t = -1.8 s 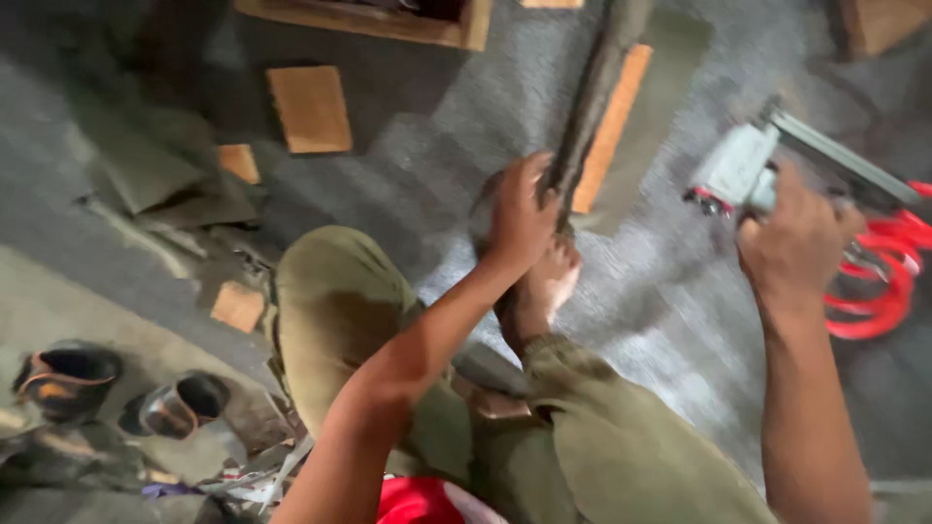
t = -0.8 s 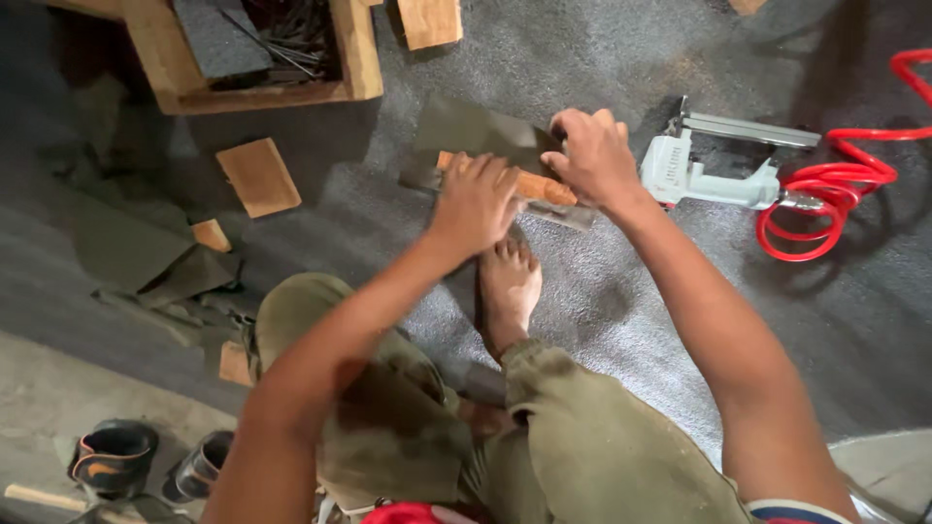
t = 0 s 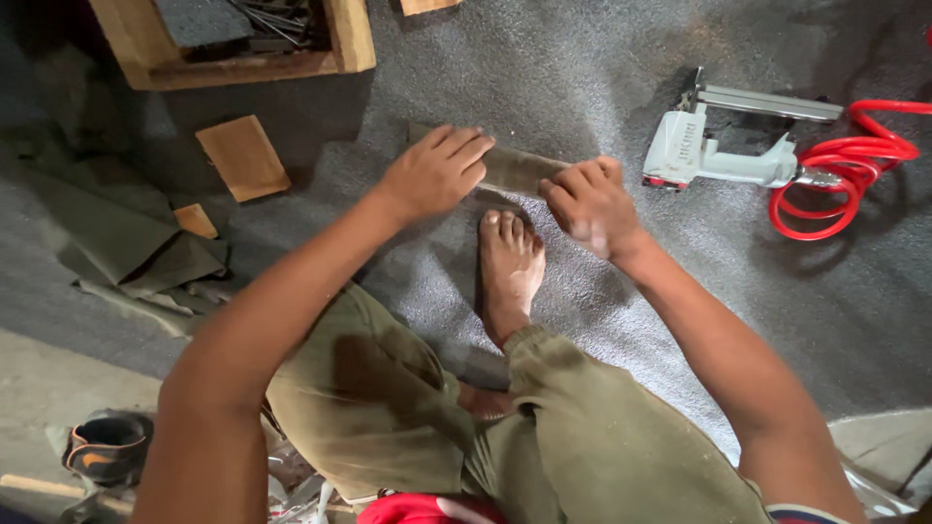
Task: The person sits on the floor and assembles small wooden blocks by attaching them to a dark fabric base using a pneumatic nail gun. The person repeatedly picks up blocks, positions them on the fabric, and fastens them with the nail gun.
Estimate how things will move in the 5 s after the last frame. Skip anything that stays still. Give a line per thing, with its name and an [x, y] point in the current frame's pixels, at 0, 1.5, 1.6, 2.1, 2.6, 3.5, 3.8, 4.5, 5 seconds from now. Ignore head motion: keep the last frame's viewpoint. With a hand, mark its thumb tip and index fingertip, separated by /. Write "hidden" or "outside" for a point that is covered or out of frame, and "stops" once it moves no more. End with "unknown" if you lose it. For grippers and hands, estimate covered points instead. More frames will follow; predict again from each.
grey pneumatic nail gun: [725, 146] [651, 134] [644, 136] [604, 150] [542, 172] [661, 205] [684, 214] stops
wooden strip with dark fabric cover: [510, 170] [534, 112] [531, 112] [529, 113] [517, 113] [550, 101] [551, 187] [527, 217] [525, 233]
red coiled air hose: [845, 167] [745, 150] [741, 154] [702, 164] [675, 175] [804, 250] stops
left hand: [475, 182]/[472, 166] [509, 193]/[505, 124] [510, 195]/[506, 125] [479, 204]/[483, 145] [438, 201]/[432, 152] [552, 135]/[544, 84] [522, 198]/[523, 168] [516, 209]/[492, 167] [526, 208]/[527, 181]
right hand: [549, 197]/[544, 186] [630, 172]/[633, 159] [628, 170]/[634, 150] [593, 193]/[595, 185] [556, 212]/[549, 197] [650, 244]/[681, 205] [566, 218]/[580, 167] [549, 225]/[567, 181] [559, 225]/[575, 188]

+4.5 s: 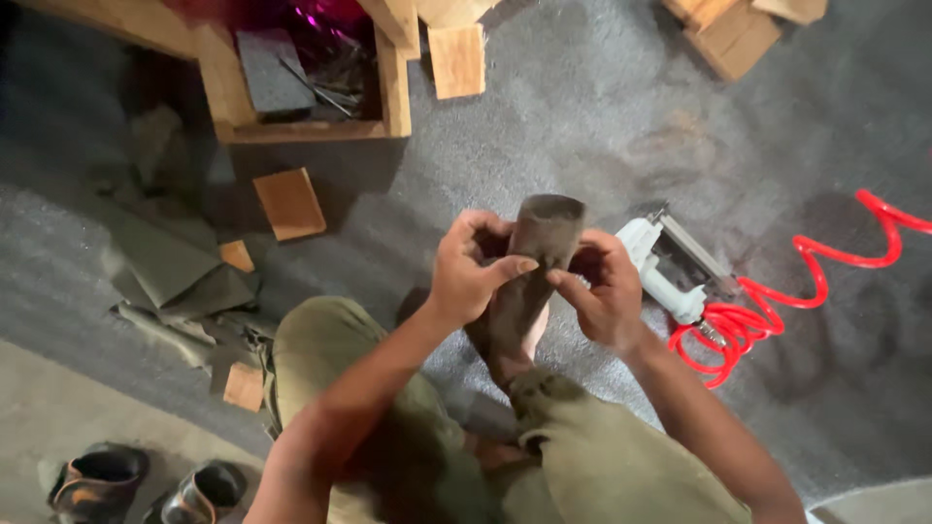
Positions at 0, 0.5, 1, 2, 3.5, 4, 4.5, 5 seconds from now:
wooden strip with dark fabric cover: [533, 269] [530, 285] [533, 281] [530, 260] [532, 277] [535, 276] [535, 281] [539, 290]
left hand: [523, 262]/[503, 225] [532, 263]/[533, 239] [522, 254]/[536, 242] [529, 249]/[545, 222] [530, 237]/[543, 229] [547, 237]/[552, 226] [548, 236]/[545, 234] [553, 253]/[537, 252]
right hand: [552, 277]/[568, 239] [561, 279]/[575, 247] [559, 270]/[559, 252] [549, 241]/[542, 218] [568, 238]/[560, 228] [564, 235]/[564, 231] [563, 242]/[580, 201] [569, 262]/[582, 229]

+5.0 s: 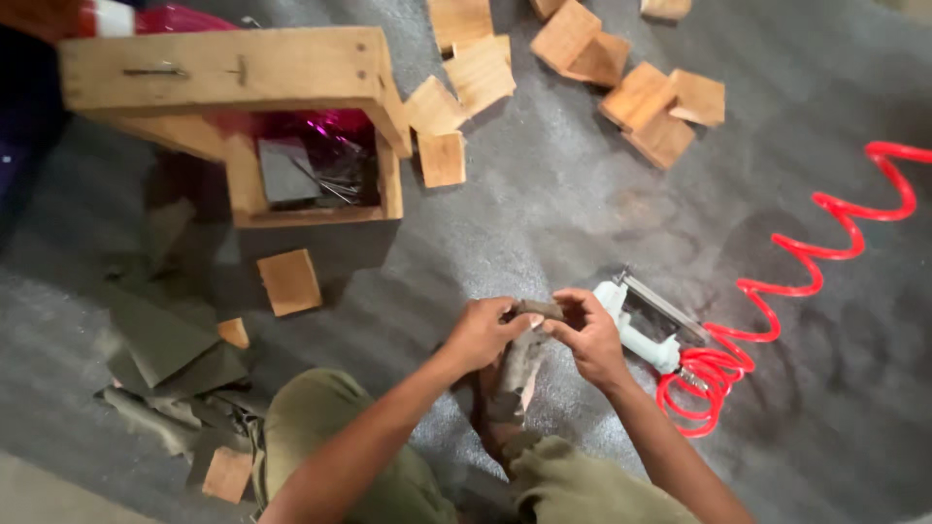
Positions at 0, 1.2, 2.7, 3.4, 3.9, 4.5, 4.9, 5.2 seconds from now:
grey pneumatic nail gun: [641, 320] [564, 258] [541, 262] [641, 299] [638, 320] stops
wooden strip with dark fabric cover: [521, 357] [534, 304] [538, 303] [528, 309] [525, 256] [536, 343] [538, 346] [521, 335]
red coiled air hose: [757, 309] [607, 258] [584, 257] [737, 352] [730, 342] stops
left hand: [532, 321]/[517, 321] [510, 255]/[506, 281] [515, 292]/[518, 294] [525, 294]/[533, 267] [515, 324]/[487, 270] [513, 344]/[526, 314] [520, 353]/[520, 321] [516, 333]/[508, 308]
right hand: [547, 328]/[556, 298] [584, 292]/[585, 283] [560, 298]/[556, 288] [646, 332]/[664, 293] [568, 343]/[576, 309] [543, 346]/[538, 311] [546, 354]/[552, 320] [540, 342]/[554, 315]

